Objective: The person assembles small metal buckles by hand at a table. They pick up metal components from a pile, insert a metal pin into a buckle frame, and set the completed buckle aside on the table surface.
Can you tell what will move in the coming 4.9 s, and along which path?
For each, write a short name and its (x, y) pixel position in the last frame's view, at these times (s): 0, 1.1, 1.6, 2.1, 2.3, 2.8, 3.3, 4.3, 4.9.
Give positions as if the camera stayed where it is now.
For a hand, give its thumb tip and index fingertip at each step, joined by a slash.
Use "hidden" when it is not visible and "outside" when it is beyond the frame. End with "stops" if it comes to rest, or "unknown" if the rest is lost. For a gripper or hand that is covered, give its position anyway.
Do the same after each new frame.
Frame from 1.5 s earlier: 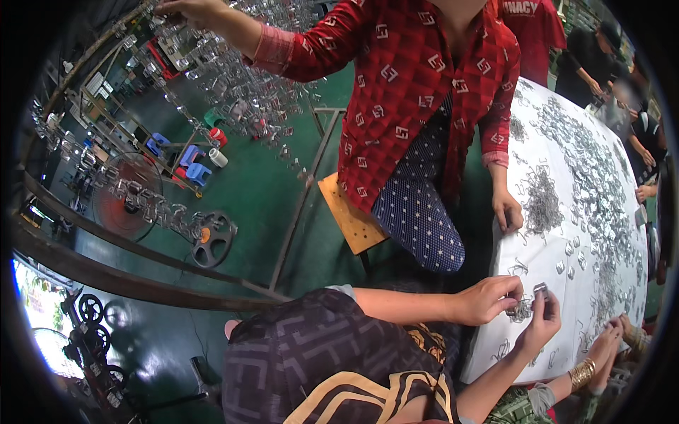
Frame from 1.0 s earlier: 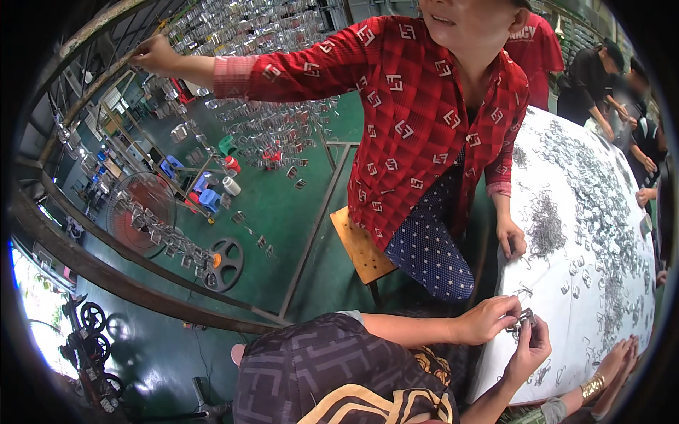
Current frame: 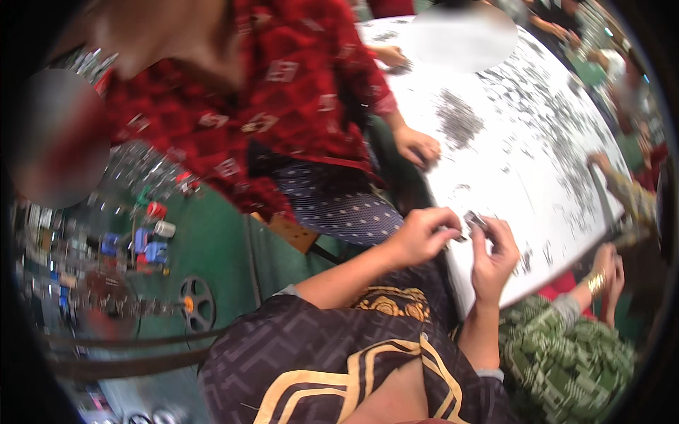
long chain of metal buckles and wire hooks: (470, 225) (473, 227) (471, 228) (469, 219) (472, 192) (445, 151) (433, 118) (197, 192) (121, 237)
left hand: (454, 234)/(456, 230) (473, 183)/(469, 183) (473, 215)/(470, 212) (472, 195)/(473, 190) (481, 149)/(482, 144) outside outside unknown
right hand: (476, 230)/(479, 221) (481, 227)/(485, 220) (483, 226)/(486, 220) (478, 217)/(483, 217) (483, 214)/(488, 215) (455, 220)/(464, 212) (450, 225)/(461, 213) (461, 226)/(469, 202) (461, 224)/(470, 201)

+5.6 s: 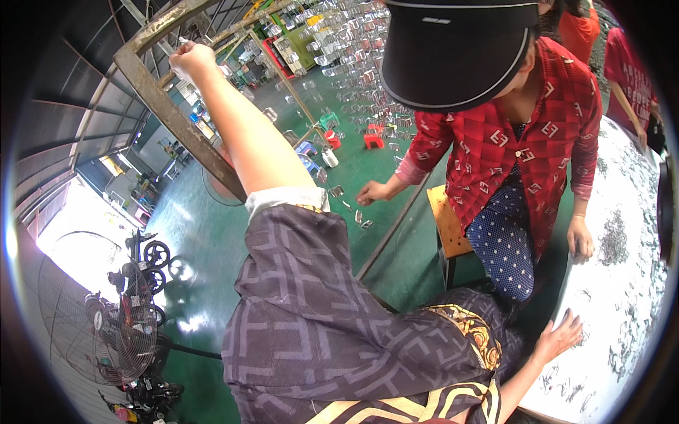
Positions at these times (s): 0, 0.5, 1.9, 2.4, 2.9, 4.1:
long chain of metal buckles and wire hooks: (292, 138) (294, 171) (261, 140) (255, 137) (270, 149) (248, 134)

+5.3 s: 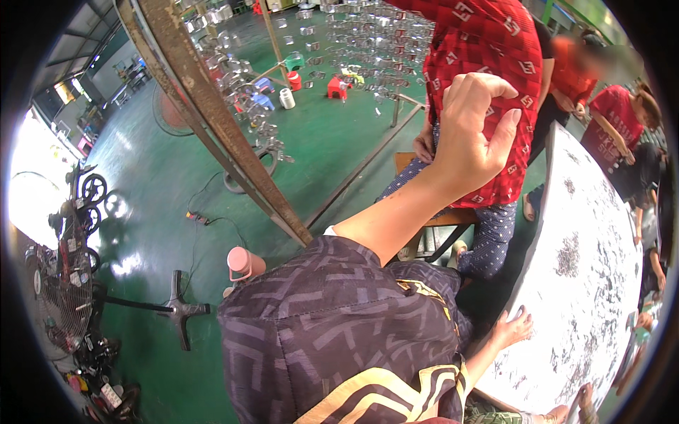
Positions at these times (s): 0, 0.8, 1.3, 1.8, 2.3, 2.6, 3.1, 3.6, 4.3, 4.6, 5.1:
left hand: (512, 112)/(507, 95) (533, 176)/(537, 166) (520, 237)/(524, 234) (513, 277)/(514, 274) (531, 270)/(531, 269) (546, 268)/(545, 261) (546, 254)/(547, 252) (554, 248)/(554, 246) (546, 269)/(547, 268) stops
right hand: (507, 315)/(525, 308) (508, 318)/(525, 311) (499, 311)/(515, 308) (499, 306)/(514, 308) (501, 305)/(515, 307) (500, 305)/(515, 308) (501, 300)/(514, 304) (503, 300)/(516, 305) (553, 347)/(562, 360) (540, 335)/(551, 337) (536, 333)/(544, 335)

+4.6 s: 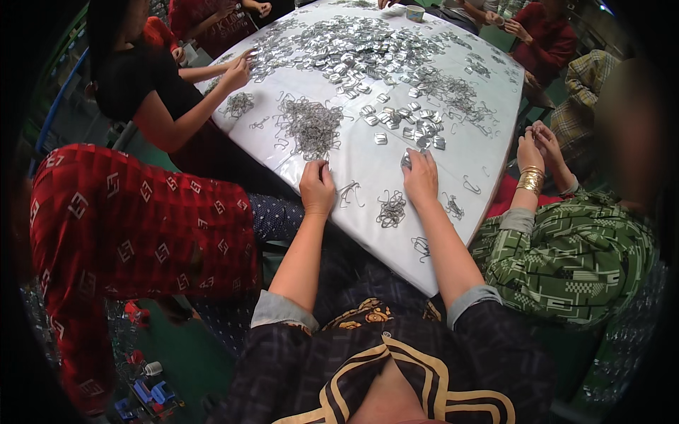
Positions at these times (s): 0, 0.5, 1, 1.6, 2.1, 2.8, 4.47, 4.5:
short chain of metal buckles and wire hooks: (406, 161) (411, 160) (414, 157) (407, 160) (413, 167) (382, 211) (369, 249) (370, 251)
left hand: (325, 167)/(325, 163) (326, 167)/(327, 161) (336, 161)/(335, 156) (331, 161)/(330, 157) (330, 168)/(332, 162) (369, 218)/(371, 214) (361, 242)/(364, 241) (361, 243)/(365, 241)
right hand: (404, 168)/(409, 151) (400, 173)/(405, 160) (405, 167)/(412, 152) (395, 168)/(409, 150) (401, 172)/(407, 167) (389, 216)/(389, 211) (410, 178)/(420, 169) (409, 178)/(419, 168)

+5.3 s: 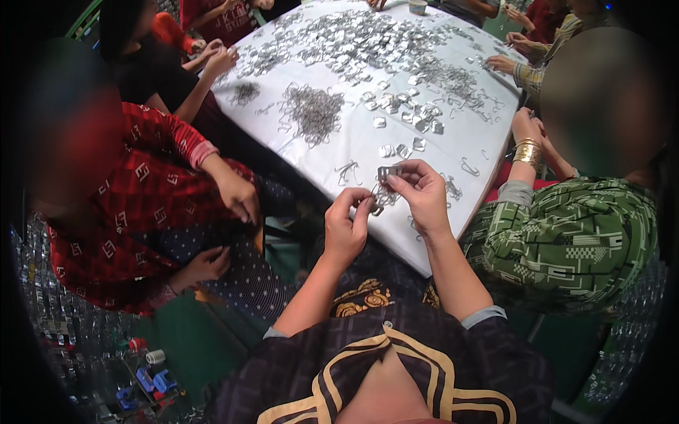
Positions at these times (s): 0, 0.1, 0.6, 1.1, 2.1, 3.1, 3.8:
short chain of metal buckles and wire hooks: (378, 201) (380, 193) (380, 190) (396, 178) (418, 171) (403, 165) (399, 176)
left hand: (366, 201)/(368, 198) (367, 200)/(367, 197) (369, 201)/(370, 198) (363, 184)/(363, 174) (336, 150)/(333, 148) (328, 153)/(329, 154) (326, 152)/(324, 153)
right hand: (390, 177)/(394, 168) (388, 182)/(391, 173) (387, 187)/(388, 184) (405, 180)/(410, 177) (427, 172)/(431, 169) (411, 168)/(415, 164) (405, 175)/(410, 172)

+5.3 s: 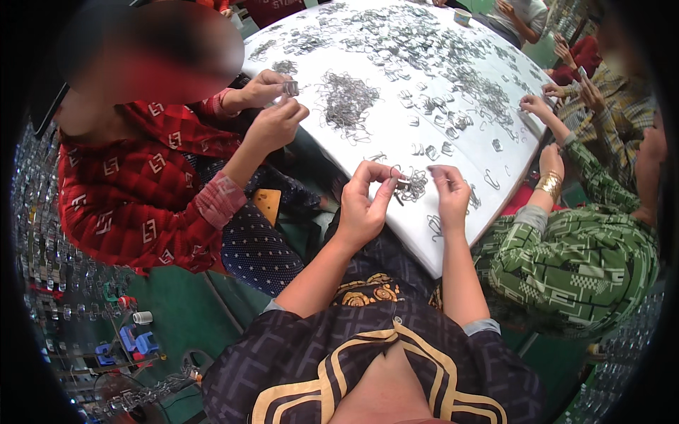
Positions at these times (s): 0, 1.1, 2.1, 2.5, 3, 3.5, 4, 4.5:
short chain of metal buckles and wire hooks: (401, 189) (412, 189) (408, 218) (419, 229) (448, 229) (454, 235) (450, 236) (448, 242)
left hand: (392, 179)/(392, 176) (397, 202)/(395, 198) (392, 227)/(391, 223) (402, 243)/(401, 240) (477, 389)/(448, 396) outside outside outside
right hand: (430, 172)/(431, 169) (422, 184)/(422, 181) (416, 219)/(419, 215) (429, 232)/(433, 227) (460, 230)/(464, 226) (470, 233)/(475, 230) (472, 229)/(478, 227) (470, 237)/(478, 233)

